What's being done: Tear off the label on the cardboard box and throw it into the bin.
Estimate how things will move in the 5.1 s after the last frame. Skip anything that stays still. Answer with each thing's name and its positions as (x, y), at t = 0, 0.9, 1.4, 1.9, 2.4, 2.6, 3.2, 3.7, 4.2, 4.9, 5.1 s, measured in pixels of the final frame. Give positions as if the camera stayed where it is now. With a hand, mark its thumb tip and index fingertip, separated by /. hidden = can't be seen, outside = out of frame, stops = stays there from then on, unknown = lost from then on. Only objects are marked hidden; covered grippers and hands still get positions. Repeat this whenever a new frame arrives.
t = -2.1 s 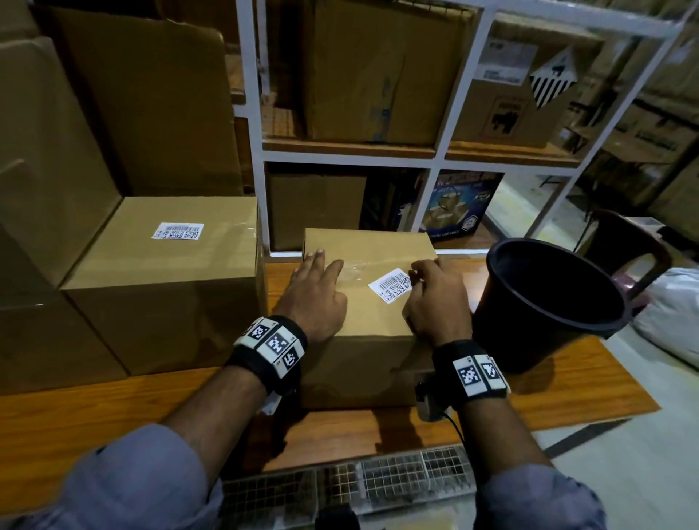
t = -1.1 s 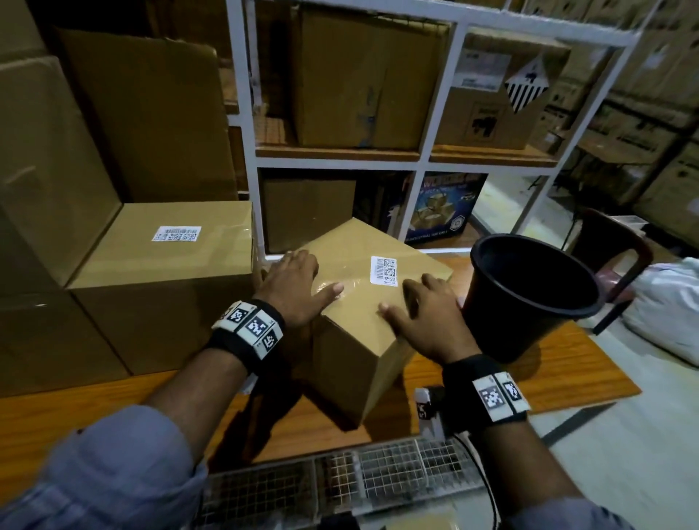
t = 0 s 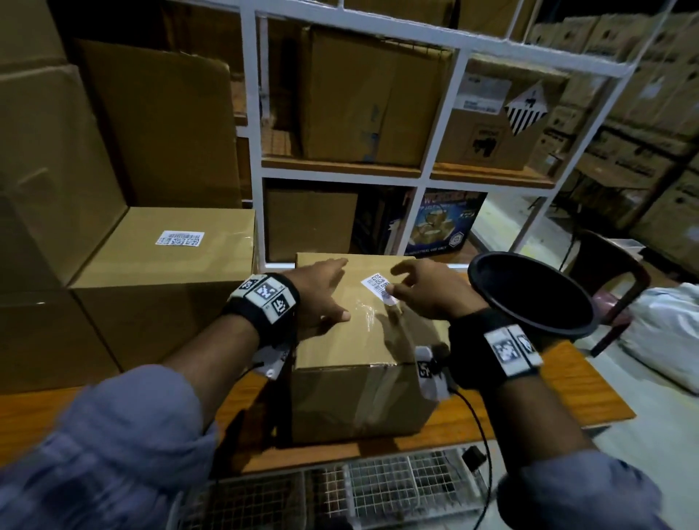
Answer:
left hand: (349, 316)/(342, 257) (352, 319)/(340, 261) (349, 321)/(335, 287) (350, 319)/(336, 279) (349, 316)/(335, 274) (351, 316)/(336, 273) (348, 314)/(335, 270) (349, 317)/(335, 272) (350, 318)/(336, 272) (350, 317)/(340, 265) (351, 318)/(339, 266)
right hand: (385, 285)/(392, 271) (387, 285)/(376, 278) (383, 290)/(375, 273) (383, 289)/(373, 266) (382, 290)/(377, 278) (382, 283)/(380, 272) (387, 275)/(380, 271) (388, 275)/(383, 269) (385, 275)/(383, 269) (392, 277)/(386, 268) (398, 292)/(385, 275)

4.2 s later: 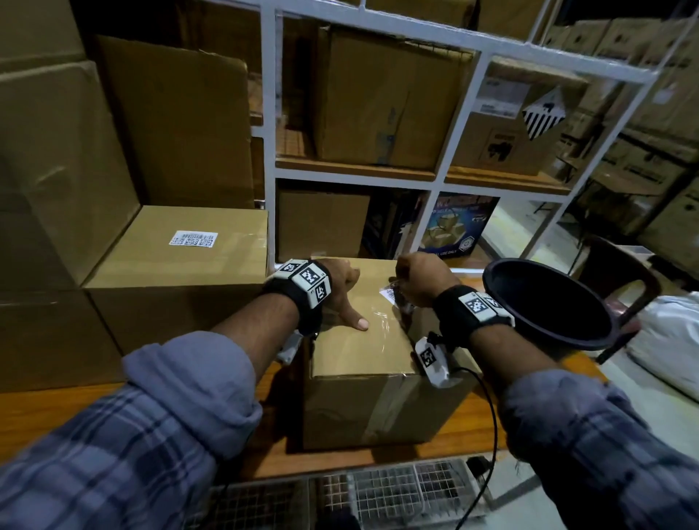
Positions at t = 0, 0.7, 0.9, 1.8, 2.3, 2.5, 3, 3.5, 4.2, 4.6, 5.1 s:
white barcode label: (389, 294) (393, 294) (399, 295) (397, 296) (402, 295) (402, 295) (403, 294) (405, 293) (408, 290) (411, 277) (458, 260)
left hand: (367, 325)/(351, 276) (366, 324)/(355, 269) (367, 324)/(354, 270) (364, 329)/(350, 296) (371, 332)/(356, 290) (371, 332)/(353, 291) (369, 333)/(356, 276) (368, 334)/(356, 273) (370, 337)/(356, 272) (373, 336)/(357, 271) (380, 299)/(366, 284)
right hand: (401, 280)/(399, 274) (408, 283)/(402, 273) (414, 298)/(401, 280) (397, 285)/(395, 281) (404, 284)/(403, 277) (405, 282)/(403, 276) (408, 284)/(404, 279) (410, 280)/(407, 277) (414, 278)/(410, 270) (417, 267)/(414, 264) (469, 260)/(468, 242)

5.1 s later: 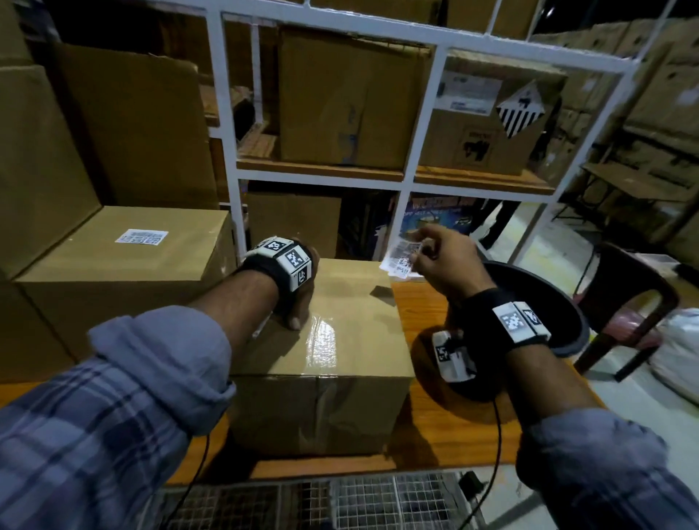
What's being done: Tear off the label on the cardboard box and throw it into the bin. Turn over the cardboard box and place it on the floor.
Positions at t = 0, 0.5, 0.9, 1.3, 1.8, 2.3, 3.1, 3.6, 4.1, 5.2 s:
white barcode label: (401, 258) (487, 298) (485, 307) (492, 301) (486, 305) (485, 307) (487, 297) hidden hidden hidden
left hand: (307, 296)/(304, 282) (310, 303)/(305, 278) (303, 328)/(304, 291) (301, 330)/(299, 283) (307, 328)/(299, 289) (305, 332)/(305, 283) (300, 333)/(299, 300) (304, 332)/(300, 294) (300, 333)/(300, 273) (246, 408)/(234, 303)
right hand: (412, 257)/(412, 238) (494, 302)/(513, 285) (500, 317)/(500, 317) (488, 306)/(499, 309) (483, 316)/(494, 313) (501, 310)/(501, 311) (502, 310)/(498, 310) (514, 302)/(511, 303) (437, 288)/(441, 285) (325, 404)/(394, 333)

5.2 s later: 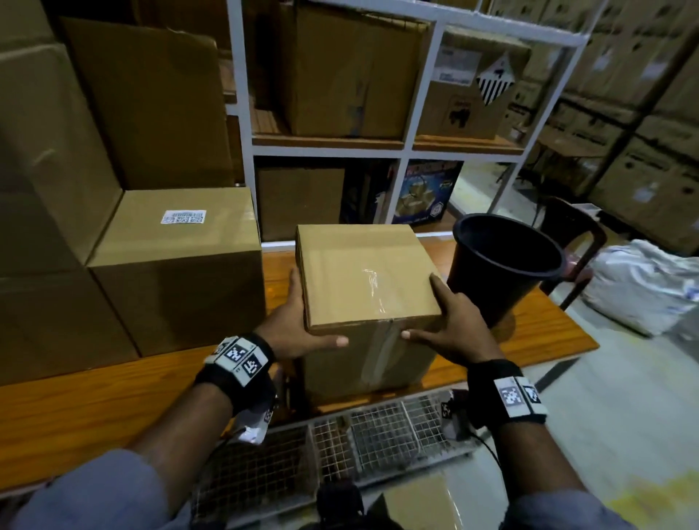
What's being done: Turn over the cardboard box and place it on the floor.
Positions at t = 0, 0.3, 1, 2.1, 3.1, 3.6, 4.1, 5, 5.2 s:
taped cardboard box: (366, 308) (365, 309) (356, 279) (356, 300) (460, 398) (607, 464) (618, 501) (485, 510) (472, 519)
left hand: (346, 341)/(303, 264) (326, 289)/(298, 253) (302, 255)/(285, 223) (304, 266)/(291, 246) (411, 398)/(383, 344) (585, 478)/(553, 410) (573, 478)/(526, 431) (445, 472)/(452, 458) (435, 479)/(445, 467)
right hand: (399, 333)/(438, 273) (402, 300)/(453, 260) (408, 274)/(430, 240) (405, 269)/(417, 246) (528, 388)/(540, 346) (682, 483)/(694, 439) (689, 515)/(696, 480) outside outside

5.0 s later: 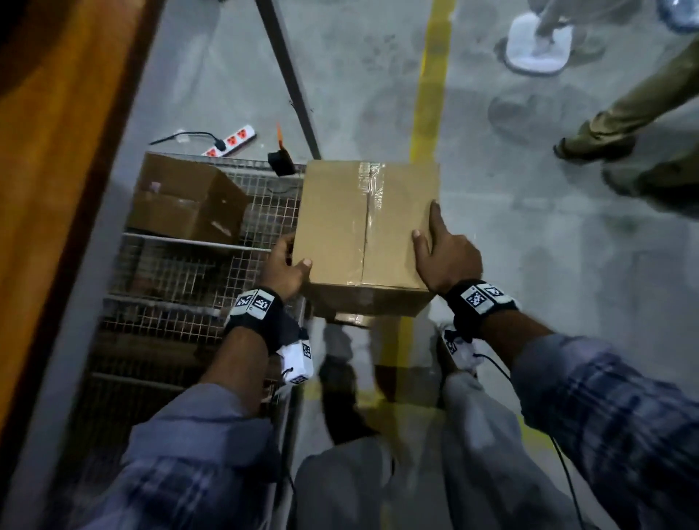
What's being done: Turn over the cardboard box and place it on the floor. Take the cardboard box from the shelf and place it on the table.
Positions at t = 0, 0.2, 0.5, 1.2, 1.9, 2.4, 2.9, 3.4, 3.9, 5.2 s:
taped cardboard box: (367, 235) (369, 251) (367, 254) (368, 263) (383, 330) (383, 330) hidden hidden hidden hidden
left hand: (309, 262)/(300, 238) (314, 273)/(309, 248) (309, 283)/(306, 250) (319, 290)/(312, 262) (100, 94)/outside unknown
right hand: (418, 231)/(438, 201) (415, 252)/(436, 225) (410, 266)/(431, 238) (405, 278)/(431, 249) (394, 163)/(401, 154) unknown

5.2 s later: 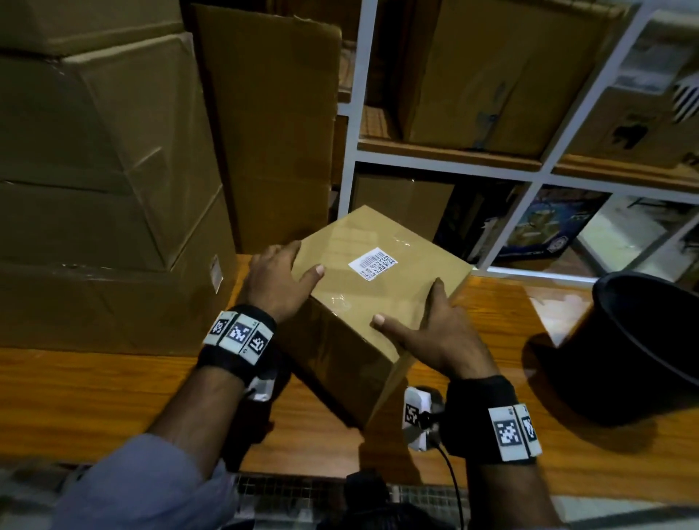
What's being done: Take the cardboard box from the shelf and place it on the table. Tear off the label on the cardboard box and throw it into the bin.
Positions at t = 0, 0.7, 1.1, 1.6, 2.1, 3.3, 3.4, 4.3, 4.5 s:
taped cardboard box: (366, 308) (394, 319) (404, 322) (396, 332) (389, 336) stops
white barcode label: (372, 263) (407, 277) (409, 276) (410, 286) (404, 287) stops
left hand: (320, 264)/(293, 242) (351, 287)/(316, 254) (347, 254)/(342, 239) (344, 291)/(308, 293) (387, 263)/(377, 247) (363, 253)/(367, 239) (367, 250)/(367, 239) (358, 254)/(369, 234) (362, 251)/(364, 238)
right hand: (376, 312)/(438, 279) (440, 307)/(473, 293) (436, 319)/(475, 305) (470, 309)/(469, 288) (439, 280)/(439, 273) (424, 284)/(438, 285) (420, 284)/(437, 287) (417, 280)/(426, 276) (415, 279)/(427, 278)

